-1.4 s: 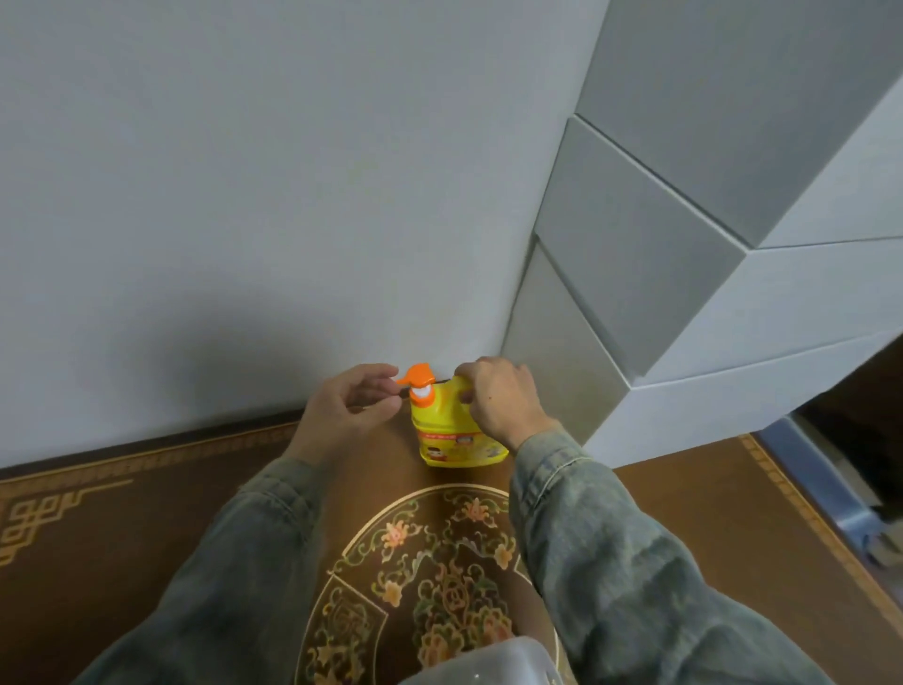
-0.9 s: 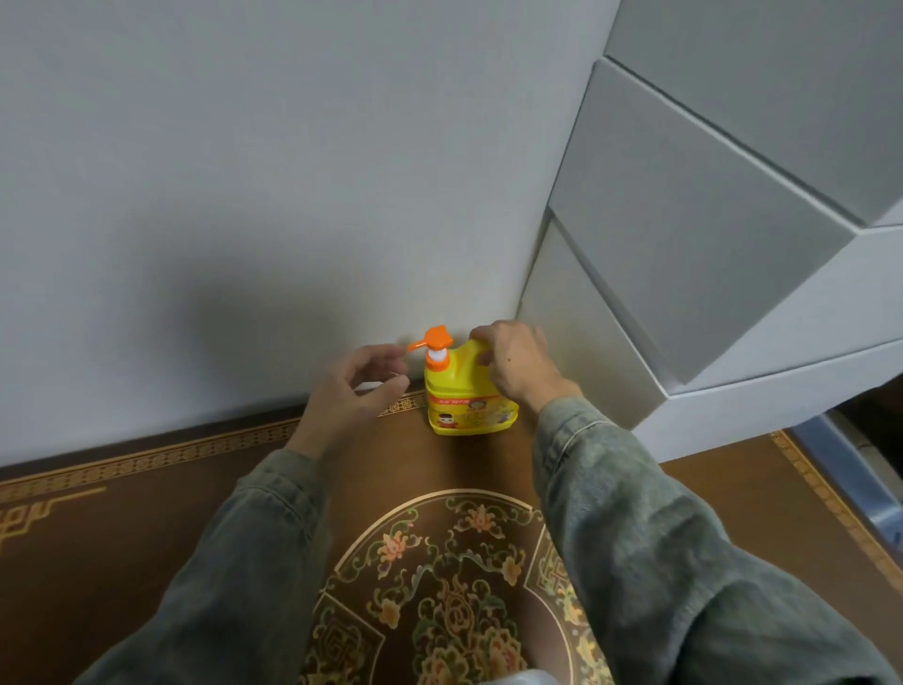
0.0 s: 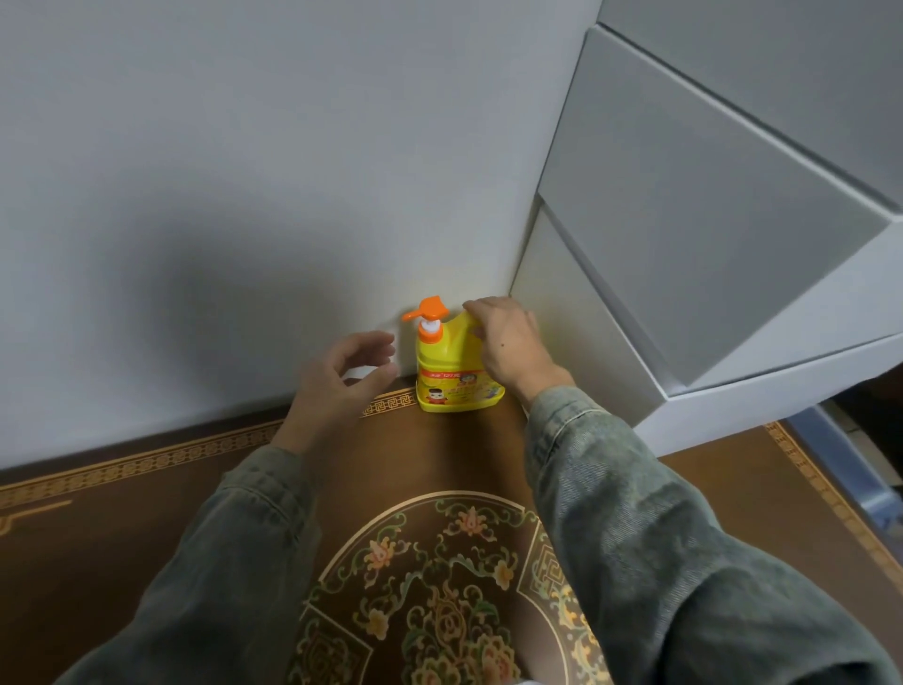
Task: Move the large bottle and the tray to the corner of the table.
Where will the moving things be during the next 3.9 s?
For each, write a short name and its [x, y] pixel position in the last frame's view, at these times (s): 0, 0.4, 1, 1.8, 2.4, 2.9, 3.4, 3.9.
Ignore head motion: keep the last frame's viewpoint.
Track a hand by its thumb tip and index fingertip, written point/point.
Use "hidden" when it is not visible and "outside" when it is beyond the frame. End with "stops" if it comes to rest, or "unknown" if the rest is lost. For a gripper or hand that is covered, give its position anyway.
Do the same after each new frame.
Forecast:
white tray with small bottles: outside outside outside outside [368, 602] [339, 455] [332, 412] [332, 410]
left hand: [391, 368]/[390, 339] [384, 445]/[388, 407] outside outside [303, 672]/[284, 618] [282, 493]/[269, 457] [278, 440]/[271, 409] [333, 428]/[327, 397]
right hand: [490, 334]/[467, 304] [478, 403]/[471, 367] outside outside [409, 651]/[444, 580] [371, 476]/[404, 431] [361, 435]/[392, 396] [422, 411]/[446, 402]

